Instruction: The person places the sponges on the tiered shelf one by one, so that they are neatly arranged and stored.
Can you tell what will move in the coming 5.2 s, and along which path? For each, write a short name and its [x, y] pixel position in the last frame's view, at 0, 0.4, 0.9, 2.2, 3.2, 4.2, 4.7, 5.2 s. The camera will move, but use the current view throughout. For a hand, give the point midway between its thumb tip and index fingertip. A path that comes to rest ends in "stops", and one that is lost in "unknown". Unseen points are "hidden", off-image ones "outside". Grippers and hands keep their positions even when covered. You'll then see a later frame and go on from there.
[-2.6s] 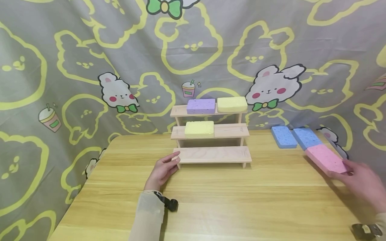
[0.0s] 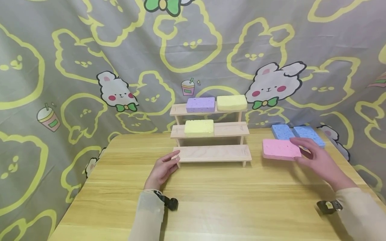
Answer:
pink sponge: [281, 149] [276, 148] [270, 145] [248, 136] [234, 128] stops
right hand: [294, 150] [288, 148] [281, 145] [261, 136] [246, 127] [260, 128] [274, 133] [285, 135]

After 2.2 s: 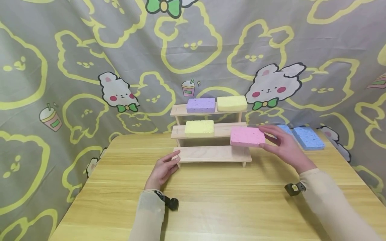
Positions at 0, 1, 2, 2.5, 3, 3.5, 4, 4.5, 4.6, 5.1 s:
pink sponge: [248, 137] [234, 128] stops
right hand: [260, 137] [246, 128] [259, 128] [274, 133] [285, 135] [291, 137] [292, 137] [288, 135] [288, 136] [290, 139]

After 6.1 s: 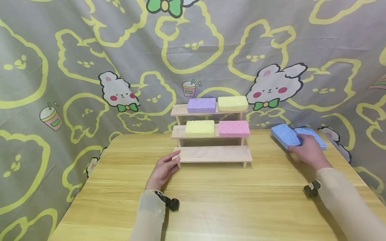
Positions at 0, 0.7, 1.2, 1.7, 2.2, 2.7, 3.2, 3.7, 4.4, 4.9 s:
blue sponge: [286, 136] [283, 140] [280, 146] [277, 151] [274, 152] [270, 152] [265, 153] [254, 154] [236, 151] [229, 153]
right hand: [296, 141] [296, 143] [294, 148] [291, 152] [287, 152] [283, 152] [278, 153] [266, 152] [250, 152] [242, 153]

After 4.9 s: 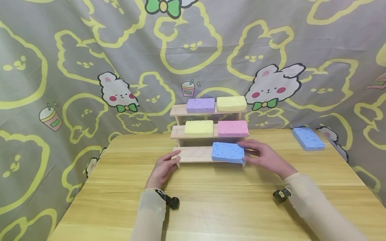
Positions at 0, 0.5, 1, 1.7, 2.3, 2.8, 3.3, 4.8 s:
blue sponge: [228, 153] [219, 154] [208, 153] [200, 153] stops
right hand: [241, 152] [231, 153] [219, 152] [212, 152] [232, 152] [244, 152] [254, 153] [312, 145]

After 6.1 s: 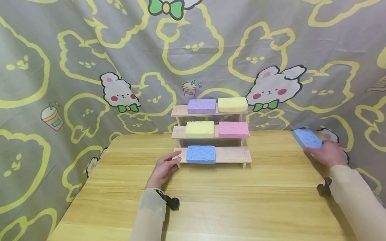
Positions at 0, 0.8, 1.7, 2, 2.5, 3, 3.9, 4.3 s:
blue sponge: [308, 139] [312, 142] [306, 151] [302, 150] [300, 152] [291, 151] [278, 154] [274, 155]
right hand: [319, 146] [326, 144] [318, 150] [316, 149] [315, 151] [305, 152] [295, 156] [290, 156]

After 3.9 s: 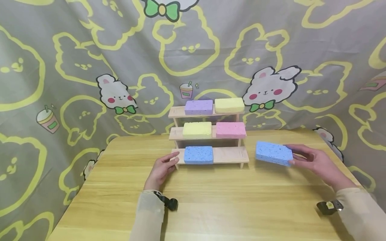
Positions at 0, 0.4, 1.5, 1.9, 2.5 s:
blue sponge: [274, 153] [270, 155] [260, 157] [253, 157] [241, 156]
right hand: [291, 155] [286, 155] [275, 156] [268, 156] [255, 154]

